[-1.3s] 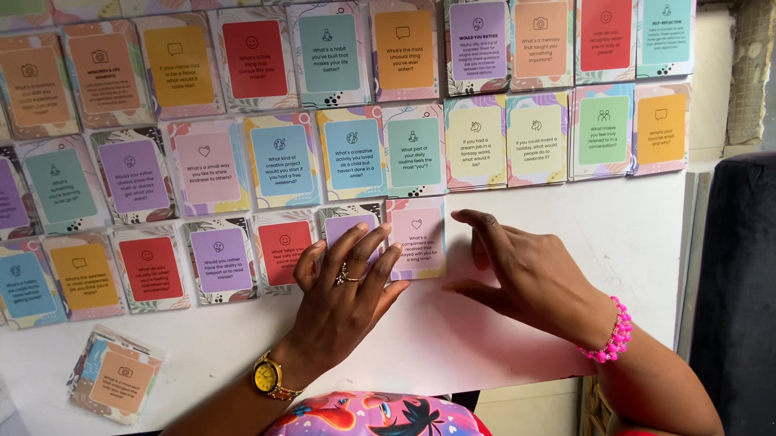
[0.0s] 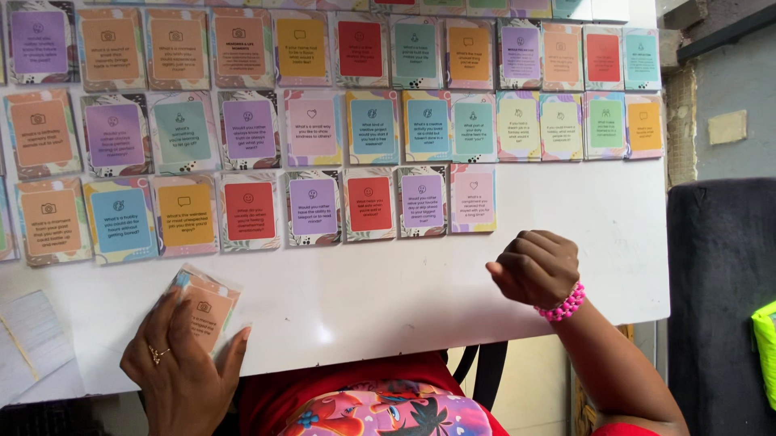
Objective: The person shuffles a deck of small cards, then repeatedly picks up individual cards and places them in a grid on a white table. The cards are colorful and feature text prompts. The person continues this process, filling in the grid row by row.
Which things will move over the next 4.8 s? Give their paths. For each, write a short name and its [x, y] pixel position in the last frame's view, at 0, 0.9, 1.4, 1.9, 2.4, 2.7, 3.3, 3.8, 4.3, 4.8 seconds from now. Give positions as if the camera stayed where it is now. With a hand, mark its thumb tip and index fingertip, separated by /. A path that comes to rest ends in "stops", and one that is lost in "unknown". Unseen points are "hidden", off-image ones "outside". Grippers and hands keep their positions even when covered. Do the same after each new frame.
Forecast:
deck of peach prompt cards: [204, 310] [210, 340] [229, 339] [346, 334] [364, 307] [361, 313] [368, 317] [367, 313] [397, 230] [387, 205]
left hand: [246, 328]/[189, 302] [236, 350]/[182, 313] [256, 351]/[201, 312] [357, 326]/[340, 313] [352, 312]/[346, 304] [358, 331]/[347, 311] [367, 336]/[356, 305] [357, 330]/[355, 305] [374, 255]/[377, 248] [361, 231]/[367, 215]
right hand: [489, 263]/[508, 265] [361, 333]/[397, 331] [350, 331]/[383, 322] [375, 331]/[365, 309] [361, 314]/[358, 302] [355, 329]/[353, 311] [357, 355]/[354, 305] [352, 329]/[358, 306] [397, 252]/[407, 229] [395, 224]/[395, 210]

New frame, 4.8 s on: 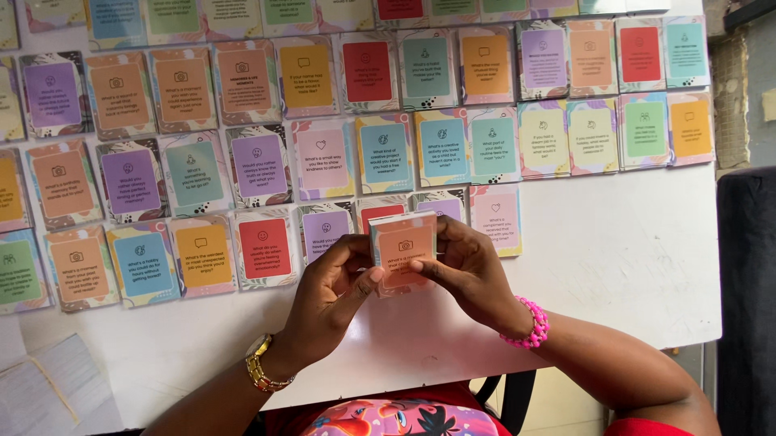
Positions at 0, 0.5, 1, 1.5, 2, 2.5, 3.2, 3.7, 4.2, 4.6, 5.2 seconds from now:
deck of peach prompt cards: [404, 252] [394, 249] [392, 248] [368, 247] [357, 225] [384, 247] [363, 243] [341, 214] [391, 247] [385, 239] [390, 245]
peach prompt card with camera icon: hidden hidden hidden [415, 238] [428, 209] hidden hidden hidden hidden hidden hidden
peach prompt card with camera icon: hidden hidden hidden hidden [365, 224] [396, 247] [416, 238] [432, 213] [436, 218] [434, 219] [438, 225]
left hand: [378, 272]/[384, 251] [374, 269]/[382, 250] [378, 268]/[384, 251] [370, 263]/[375, 250] [343, 241]/[340, 247] [375, 261]/[369, 259] [369, 260]/[365, 258] [334, 232]/[328, 234] [375, 269]/[372, 260] [370, 260]/[362, 261] [375, 264]/[371, 260]
right hand: [414, 260]/[413, 242] [417, 254]/[423, 242] [414, 253]/[429, 247] [428, 241]/[424, 239] [440, 224]/[456, 174] [413, 263]/[426, 249] [424, 242]/[434, 247] [437, 220]/[441, 203] [417, 255]/[435, 205] [432, 236]/[431, 209] [418, 246]/[433, 228]

